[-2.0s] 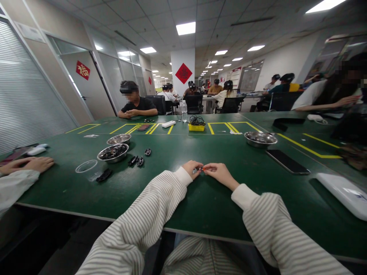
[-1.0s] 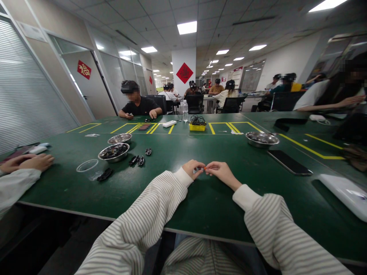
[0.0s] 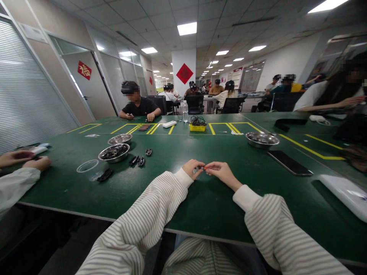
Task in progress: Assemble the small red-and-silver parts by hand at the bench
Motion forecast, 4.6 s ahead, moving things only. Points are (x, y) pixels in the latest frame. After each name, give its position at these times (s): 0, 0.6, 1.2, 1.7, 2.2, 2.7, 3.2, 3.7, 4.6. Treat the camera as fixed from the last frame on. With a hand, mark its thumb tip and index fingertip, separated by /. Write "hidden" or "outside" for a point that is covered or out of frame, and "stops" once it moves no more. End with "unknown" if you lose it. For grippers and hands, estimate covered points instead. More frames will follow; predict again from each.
small red plastic cap: (205, 168) (204, 169) (182, 160) (169, 155) (186, 164) (207, 176) (206, 174) (206, 171) hidden
small silver-and-black part: (201, 168) (201, 169) hidden hidden (161, 157) (161, 157) (178, 163) (202, 171) hidden
left hand: (203, 170)/(204, 167) (203, 171)/(206, 168) (169, 156)/(172, 157) (166, 157)/(165, 154) (195, 168)/(194, 166) (191, 168)/(195, 163) (175, 161)/(177, 158) (201, 174)/(204, 170) (187, 162)/(190, 161)

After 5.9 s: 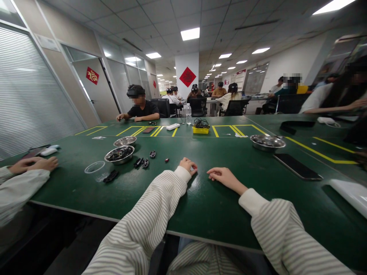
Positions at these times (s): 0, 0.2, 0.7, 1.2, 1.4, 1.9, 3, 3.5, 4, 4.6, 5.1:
small silver-and-black part: (167, 160) (167, 160) (182, 164) (198, 169) (204, 173) (204, 171) (204, 172) hidden hidden hidden (168, 161)
left hand: (196, 171)/(196, 169) (205, 177)/(205, 176) (171, 160)/(169, 158) (198, 171)/(198, 168) (205, 176)/(205, 173) (206, 175)/(205, 172) (206, 175)/(207, 172) (200, 170)/(202, 168) (174, 160)/(175, 159) (176, 161)/(176, 160) (206, 181)/(209, 173)

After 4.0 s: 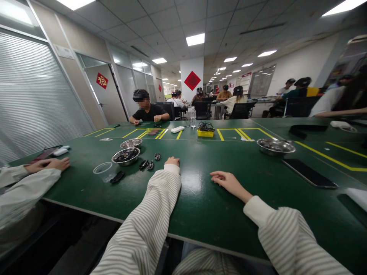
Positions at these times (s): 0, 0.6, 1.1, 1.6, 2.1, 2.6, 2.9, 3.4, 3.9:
small silver-and-black part: hidden hidden (172, 164) (188, 169) (210, 176) (208, 176) (209, 177) hidden hidden
left hand: (178, 162)/(179, 162) (180, 164)/(180, 163) (211, 185)/(214, 177) (180, 165)/(181, 164) (209, 180)/(212, 175) (209, 179)/(211, 175) (211, 180)/(212, 175) (197, 170)/(199, 168) (179, 164)/(179, 160)
right hand: (214, 179)/(210, 176) (214, 180)/(210, 177) (221, 175)/(216, 172) (215, 182)/(213, 180) stops

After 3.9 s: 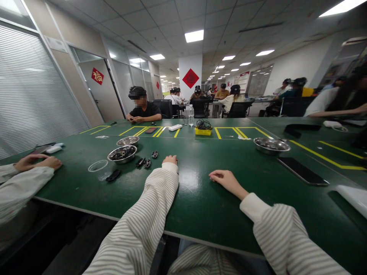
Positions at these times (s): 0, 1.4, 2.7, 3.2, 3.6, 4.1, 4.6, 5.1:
small red plastic cap: hidden (176, 160) hidden (212, 173) (210, 174) (209, 175) hidden hidden
left hand: (176, 162)/(176, 159) (172, 165)/(171, 160) (170, 164)/(170, 163) (203, 177)/(205, 174) (205, 178)/(207, 175) (207, 177)/(208, 174) (186, 163)/(187, 160) (172, 162)/(172, 154)

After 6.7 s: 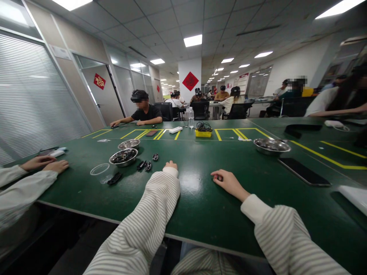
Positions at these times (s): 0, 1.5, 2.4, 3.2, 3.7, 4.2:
left hand: (175, 169)/(178, 168) (204, 182)/(207, 179) (205, 181)/(205, 178) stops
right hand: (215, 179)/(211, 177) (212, 183)/(209, 182) (210, 183)/(207, 174) (212, 178)/(210, 169) (211, 179)/(210, 171) (211, 179)/(209, 173)

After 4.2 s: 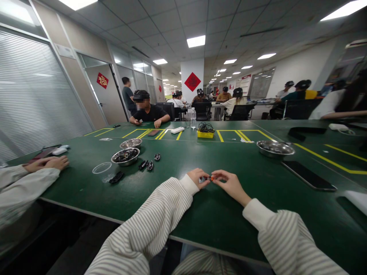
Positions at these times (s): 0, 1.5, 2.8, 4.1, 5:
small red plastic cap: (212, 178) (212, 179) (177, 162) hidden (213, 178)
left hand: (210, 182)/(209, 179) (209, 182)/(211, 177) (177, 168)/(174, 165) (176, 167)/(176, 167) (208, 181)/(209, 178)

